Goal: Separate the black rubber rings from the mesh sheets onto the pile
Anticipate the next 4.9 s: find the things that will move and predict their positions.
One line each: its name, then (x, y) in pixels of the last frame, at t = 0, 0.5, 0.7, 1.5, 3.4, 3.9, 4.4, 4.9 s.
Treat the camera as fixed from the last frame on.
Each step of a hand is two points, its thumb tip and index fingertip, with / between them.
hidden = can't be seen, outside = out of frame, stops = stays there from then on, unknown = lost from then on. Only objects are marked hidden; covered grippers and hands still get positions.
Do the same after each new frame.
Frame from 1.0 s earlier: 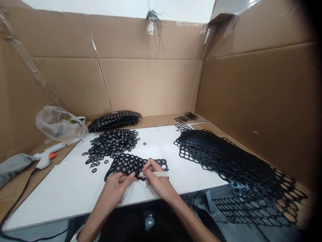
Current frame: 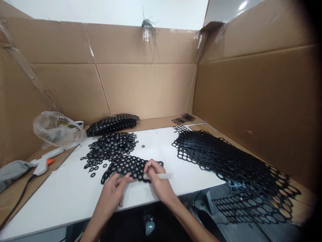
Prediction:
black rubber ring sheet: (131, 166) (131, 166) (131, 166) (130, 166) (126, 169) (127, 169) (127, 169) (124, 169)
white pen-shaped craft knife: (159, 176) (155, 177) (155, 177) (151, 183) (158, 174) (159, 175) (154, 183) (160, 173)
left hand: (132, 174)/(125, 185) (131, 173)/(125, 182) (132, 173)/(124, 184) (134, 176)/(128, 189) (134, 175)/(131, 178) (141, 175)/(135, 190) (140, 176)/(133, 193) (137, 174)/(130, 192)
right hand: (149, 170)/(146, 173) (146, 174)/(142, 173) (145, 175)/(141, 174) (139, 177)/(137, 174) (149, 174)/(144, 171) (149, 175)/(144, 172) (145, 178)/(140, 175) (151, 172)/(147, 169)

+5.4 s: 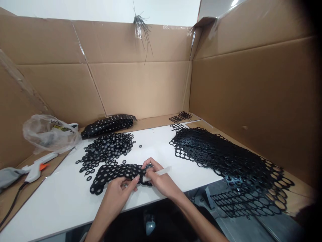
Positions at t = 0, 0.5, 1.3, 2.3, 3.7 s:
black rubber ring sheet: (121, 173) (120, 172) (116, 170) (114, 172) (118, 174)
white pen-shaped craft knife: (158, 173) (157, 176) (156, 182) (157, 181) (158, 178)
left hand: (140, 176)/(134, 189) (138, 174)/(132, 191) (131, 171)/(123, 187) (131, 170)/(128, 186) (131, 171)/(130, 181)
right hand: (149, 174)/(144, 169) (146, 175)/(143, 170) (144, 173)/(143, 172) (144, 172)/(143, 171) (140, 171)/(140, 179)

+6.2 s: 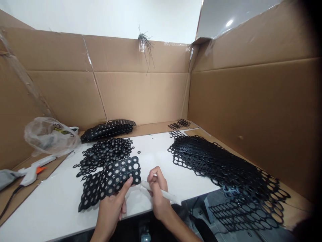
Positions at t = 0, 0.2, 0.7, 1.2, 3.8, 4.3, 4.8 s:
black rubber ring sheet: (111, 180) (110, 180) (110, 180) (110, 181) (119, 185) (120, 185) (136, 179)
white pen-shaped craft knife: (159, 192) (160, 190) (158, 188) (155, 193) (158, 178) (159, 177) (179, 166)
left hand: (133, 188)/(131, 190) (130, 179)/(124, 207) (132, 178)/(123, 207) (137, 182)/(133, 194) unknown
right hand: (151, 181)/(150, 181) (153, 179)/(153, 180) (151, 178)/(151, 180) (148, 180)/(144, 182) (144, 171)/(152, 173) (145, 169)/(153, 172) (165, 163)/(171, 164)

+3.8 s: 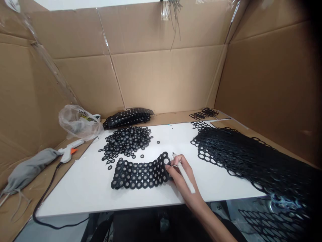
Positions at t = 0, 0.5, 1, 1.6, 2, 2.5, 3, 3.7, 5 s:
black rubber ring sheet: (141, 175) (141, 175) (158, 172) (165, 175) (160, 174) (161, 173) (161, 174) (160, 178) (158, 178)
white pen-shaped craft knife: (184, 173) (185, 172) (212, 164) (222, 171) (176, 179) (176, 178) (175, 179) (154, 162) (153, 163)
right hand: (167, 164)/(176, 167) (168, 163)/(177, 166) (193, 157)/(199, 159) (200, 160)/(208, 164) (166, 176)/(170, 175) (166, 174)/(168, 174) (167, 174)/(168, 174) (136, 167)/(144, 159) (139, 166)/(144, 161)

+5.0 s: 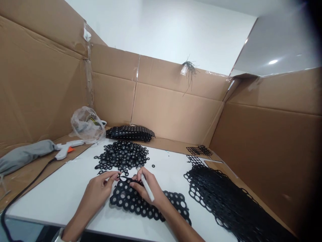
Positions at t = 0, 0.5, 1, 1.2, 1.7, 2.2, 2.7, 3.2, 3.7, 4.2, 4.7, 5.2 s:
black rubber ring sheet: (147, 203) (150, 207) (161, 195) (162, 196) (162, 194) (163, 195) (159, 193) (159, 192) (163, 193) (161, 189) stops
white pen-shaped craft knife: (146, 186) (150, 184) (161, 174) (161, 174) (164, 174) (165, 173) (161, 179) (162, 179) (167, 173) (166, 176) (164, 176) (165, 173)
left hand: (115, 174)/(118, 175) (121, 177)/(121, 172) (150, 169)/(150, 168) (151, 165)/(150, 164) (135, 150)/(133, 149) (147, 165)/(149, 167) (150, 168)/(148, 166) (145, 161)/(144, 164) (134, 150)/(132, 148) (151, 164)/(149, 165) (150, 162)/(148, 164) (136, 150)/(134, 149)
right hand: (133, 184)/(139, 180) (138, 189)/(142, 182) (150, 172)/(156, 168) (152, 170)/(157, 169) (154, 171)/(159, 169) (154, 175)/(159, 171) (154, 175)/(155, 173) (153, 174)/(156, 173) (157, 175)/(162, 170) (154, 170)/(160, 170) (153, 168)/(160, 170) (154, 174)/(159, 170)

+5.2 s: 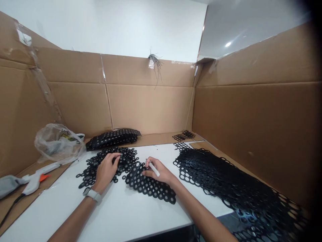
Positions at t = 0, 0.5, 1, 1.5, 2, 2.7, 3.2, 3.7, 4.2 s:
black rubber ring sheet: (150, 184) (150, 181) (146, 181) (148, 182) (144, 182) (140, 176) (143, 179) (141, 177) (145, 177)
white pen-shaped craft knife: (153, 168) (156, 168) (152, 172) (158, 169) (155, 169) (155, 173) (153, 174) (154, 175) (157, 167)
left hand: (121, 155)/(120, 154) (139, 164)/(140, 160) (123, 154)/(123, 154) (141, 164)/(142, 167) (122, 154)/(121, 154) (127, 156)/(129, 161) (140, 166)/(140, 164) (124, 154)/(126, 159) (130, 160)/(131, 157)

